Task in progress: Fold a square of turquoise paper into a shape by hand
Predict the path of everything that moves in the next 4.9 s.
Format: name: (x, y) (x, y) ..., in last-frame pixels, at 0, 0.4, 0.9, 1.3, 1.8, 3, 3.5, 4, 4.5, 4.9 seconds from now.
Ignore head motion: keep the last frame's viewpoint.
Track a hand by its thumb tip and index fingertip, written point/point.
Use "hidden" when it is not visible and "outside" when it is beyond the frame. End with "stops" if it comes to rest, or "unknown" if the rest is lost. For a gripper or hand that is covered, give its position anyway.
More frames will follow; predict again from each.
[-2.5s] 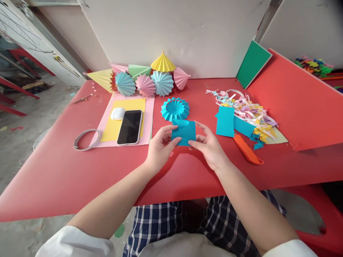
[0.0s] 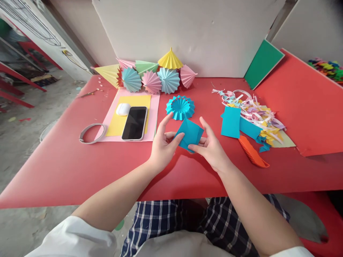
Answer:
folded turquoise paper square: (189, 134) (189, 135) (188, 134) (191, 138) (194, 141) (199, 150) (201, 152) stops
left hand: (184, 134)/(172, 114) (187, 135)/(173, 113) (185, 135)/(173, 113) (191, 146)/(182, 117) (186, 139)/(176, 116) (194, 151)/(195, 136) (202, 186)/(200, 155) (202, 188)/(198, 160) stops
right hand: (190, 145)/(201, 118) (189, 145)/(201, 119) (189, 144)/(201, 119) (194, 140)/(200, 119) (195, 139)/(196, 136) (202, 145)/(202, 141) (201, 152)/(198, 146) (202, 157)/(202, 146) (202, 157)/(200, 147) (204, 158)/(205, 146)

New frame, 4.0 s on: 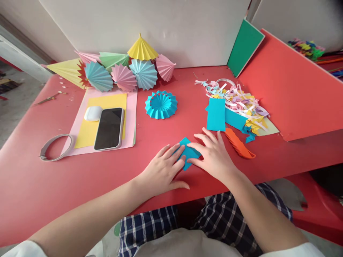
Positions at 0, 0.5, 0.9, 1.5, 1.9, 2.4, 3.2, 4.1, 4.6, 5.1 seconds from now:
folded turquoise paper square: (188, 152) (188, 152) (187, 152) (186, 153) (186, 153) (185, 153) (185, 153) (188, 142) (173, 152) (171, 148)
left hand: (189, 191)/(185, 161) (191, 189)/(186, 158) (191, 190)/(185, 160) (191, 182)/(185, 159) (187, 176)/(183, 157) (179, 163)/(174, 156) (176, 161)/(178, 151) (135, 128)/(127, 116) (155, 143)/(166, 129) (157, 143)/(163, 139)
right hand: (189, 157)/(187, 145) (188, 157)/(186, 146) (191, 157)/(191, 144) (189, 157)/(186, 146) (188, 157)/(188, 146) (190, 158)/(192, 145) (192, 150)/(194, 148) (197, 140)/(200, 142) (181, 146)/(187, 147) (176, 141)/(178, 141)

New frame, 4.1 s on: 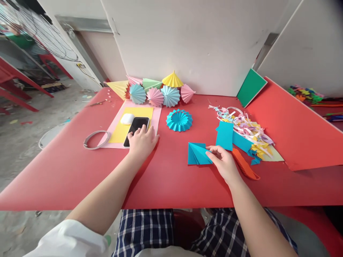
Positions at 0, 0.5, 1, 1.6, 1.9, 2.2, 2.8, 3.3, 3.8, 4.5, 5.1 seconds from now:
folded turquoise paper square: (199, 153) (187, 159) (186, 155) (190, 150) (190, 151) (191, 150) (191, 149) (191, 149) (192, 149) (183, 147) (184, 149)
left hand: (158, 135)/(153, 125) (172, 150)/(183, 139) (175, 149)/(180, 147) (182, 154)/(184, 150) (150, 154)/(148, 135) (132, 156)/(122, 135) (138, 157)/(136, 137) (134, 155)/(131, 135) (130, 152)/(127, 135) (183, 144)/(171, 125) (186, 149)/(176, 125)
right hand: (207, 152)/(209, 155) (195, 155)/(198, 157) (191, 150)/(191, 151) (192, 154)/(191, 147) (193, 153)/(196, 145) (194, 153)/(200, 138) (194, 153)/(201, 138) (194, 153)/(201, 138) (195, 152)/(201, 138) (185, 148)/(189, 132) (185, 147)/(187, 133)

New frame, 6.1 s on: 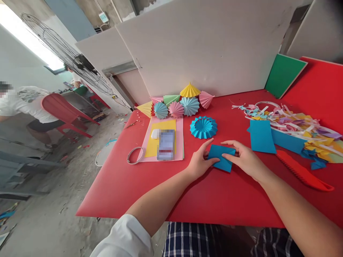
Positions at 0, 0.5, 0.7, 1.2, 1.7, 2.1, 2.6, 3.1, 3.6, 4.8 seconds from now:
folded turquoise paper square: (221, 158) (221, 158) (221, 159) (221, 158) (221, 160) (220, 162) (223, 166) (218, 166) (216, 161) (213, 161)
left hand: (220, 159)/(212, 139) (218, 156)/(213, 139) (218, 157)/(213, 140) (218, 157)/(213, 140) (217, 158)/(215, 142) (216, 159)/(214, 143) (215, 163)/(219, 152) (218, 176)/(217, 171) (213, 169)/(212, 171) (212, 189)/(215, 169)
right hand: (222, 153)/(220, 143) (221, 154)/(219, 143) (221, 154)/(219, 144) (221, 153)/(219, 144) (222, 154)/(220, 144) (222, 156)/(219, 145) (221, 158)/(218, 150) (221, 159)/(221, 158) (216, 171)/(217, 172) (218, 165)/(218, 168)

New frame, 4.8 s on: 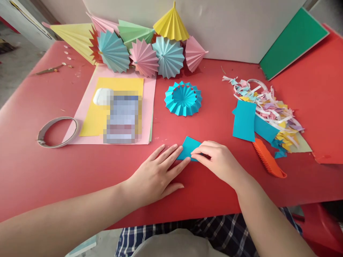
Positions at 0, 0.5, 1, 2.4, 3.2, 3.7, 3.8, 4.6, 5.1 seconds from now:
left hand: (183, 184)/(190, 160) (173, 174)/(179, 157) (178, 182)/(183, 160) (183, 187)/(188, 160) (182, 186)/(187, 164) (189, 205)/(190, 165) (189, 202)/(189, 165) (186, 205)/(190, 166) (188, 196)/(183, 160)

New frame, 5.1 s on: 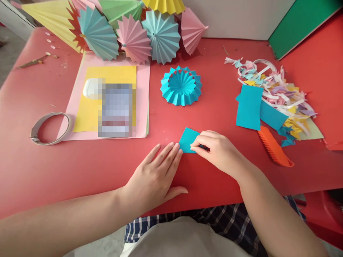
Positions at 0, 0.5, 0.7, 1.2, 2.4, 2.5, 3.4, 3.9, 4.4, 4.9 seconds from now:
left hand: (188, 188)/(183, 152) (176, 170)/(180, 157) (182, 178)/(184, 163) (177, 168)/(180, 155) (183, 180)/(182, 163) (182, 179)/(181, 164) (178, 168)/(176, 154) (184, 176)/(183, 151) (175, 164)/(173, 153) (190, 199)/(190, 156)

